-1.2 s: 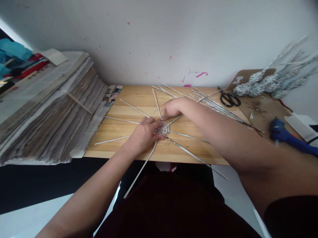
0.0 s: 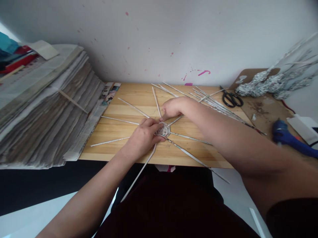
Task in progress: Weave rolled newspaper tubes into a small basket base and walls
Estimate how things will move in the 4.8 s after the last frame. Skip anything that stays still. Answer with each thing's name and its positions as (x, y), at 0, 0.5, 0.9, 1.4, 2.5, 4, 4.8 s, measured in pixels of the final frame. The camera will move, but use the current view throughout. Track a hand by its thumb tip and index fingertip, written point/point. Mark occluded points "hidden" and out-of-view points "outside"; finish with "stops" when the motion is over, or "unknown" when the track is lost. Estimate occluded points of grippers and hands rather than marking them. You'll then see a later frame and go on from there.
left hand: (163, 139)/(165, 126) (163, 138)/(165, 125) (163, 138)/(165, 126) (162, 138)/(164, 127) (163, 138)/(163, 126) (156, 128)/(155, 133) (150, 126)/(153, 125)

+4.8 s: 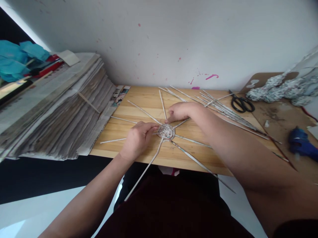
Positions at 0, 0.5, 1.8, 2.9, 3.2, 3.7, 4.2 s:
left hand: (156, 128)/(159, 127) (157, 133)/(164, 122) (166, 133)/(175, 131) (173, 146)/(172, 132) (174, 146)/(172, 133) (169, 145)/(168, 135) (169, 140)/(168, 136)

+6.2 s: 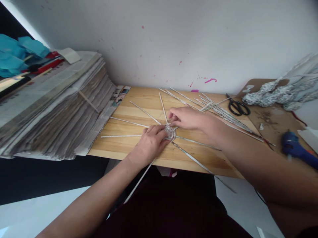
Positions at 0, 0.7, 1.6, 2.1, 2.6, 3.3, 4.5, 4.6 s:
woven newspaper basket base with spokes: (168, 133) (169, 136) (169, 136) (168, 136) (169, 136) (169, 137) (169, 140) (168, 141)
long rolled newspaper weaving tube: (204, 109) (205, 97) (182, 78) (151, 81) (186, 68) (189, 68) (198, 109) (197, 108)
right hand: (171, 124)/(170, 120) (176, 118)/(175, 120) (171, 114)/(173, 108) (168, 114)/(170, 116) (171, 116)/(171, 118) (168, 112)/(171, 116) (177, 127)/(171, 128) (175, 126)/(170, 128)

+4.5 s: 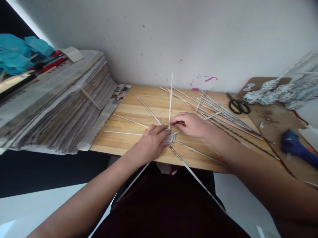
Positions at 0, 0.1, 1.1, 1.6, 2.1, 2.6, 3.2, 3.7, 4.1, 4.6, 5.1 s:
long rolled newspaper weaving tube: (198, 107) (197, 106) (197, 107) (197, 107) (201, 110) (202, 108) (207, 119) (211, 118) (209, 116) (214, 133) (205, 141)
left hand: (166, 141)/(172, 132) (166, 143)/(171, 134) (170, 122)/(170, 124) (168, 123)/(168, 122) (172, 140)/(172, 131) (172, 139)/(174, 128) (172, 139)/(175, 129) (172, 139)/(174, 129) (172, 138)/(174, 129) (173, 138)/(175, 130) (173, 138)/(174, 127)
right hand: (177, 125)/(170, 126) (175, 124)/(169, 125) (172, 124)/(172, 123) (173, 127)/(172, 128) (180, 129)/(173, 129) (179, 129)/(173, 130) (201, 122)/(197, 124) (211, 116)/(210, 119) (206, 116)/(207, 119) (215, 136)/(215, 134) (192, 136)/(184, 133)

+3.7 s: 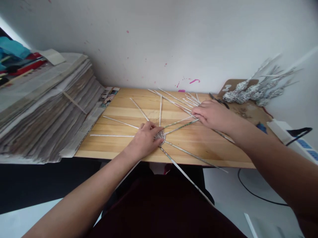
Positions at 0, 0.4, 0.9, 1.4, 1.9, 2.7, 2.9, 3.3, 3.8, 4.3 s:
long rolled newspaper weaving tube: (195, 116) (193, 115) (197, 130) (190, 138) (190, 140) (193, 154) (196, 156) (202, 171) (194, 178) (185, 175)
left hand: (161, 139)/(162, 129) (160, 138)/(162, 129) (161, 138)/(163, 129) (161, 138)/(162, 127) (161, 139)/(163, 130) (162, 139)/(167, 134) (164, 144)/(168, 134) (163, 144)/(167, 135) (162, 144)/(166, 134) (164, 141)/(168, 135)
right hand: (195, 115)/(194, 118) (190, 115)/(192, 118) (198, 132)/(198, 131) (178, 134)/(171, 132) (178, 136)/(169, 133) (196, 154)/(184, 148) (206, 162)/(195, 155) (217, 188)/(207, 180) (201, 196)/(193, 196) (192, 198)/(187, 204)

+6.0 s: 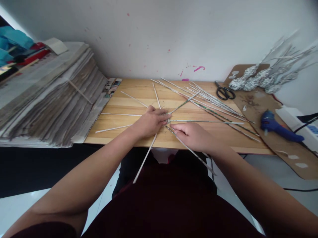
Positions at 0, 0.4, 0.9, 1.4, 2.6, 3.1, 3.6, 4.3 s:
woven newspaper basket base with spokes: (163, 120) (163, 118) (164, 118) (163, 117) (163, 115) (164, 113) (164, 112) (161, 111)
long rolled newspaper weaving tube: hidden (187, 141) (175, 161) (170, 162) (211, 130) (216, 114) (220, 116) (212, 110)
left hand: (167, 121)/(173, 118) (168, 119)/(172, 114) (167, 117)/(171, 113) (168, 119)/(170, 113) (170, 117)/(166, 110) (170, 115)/(169, 110) (166, 116)/(168, 107) (165, 111)/(164, 107)

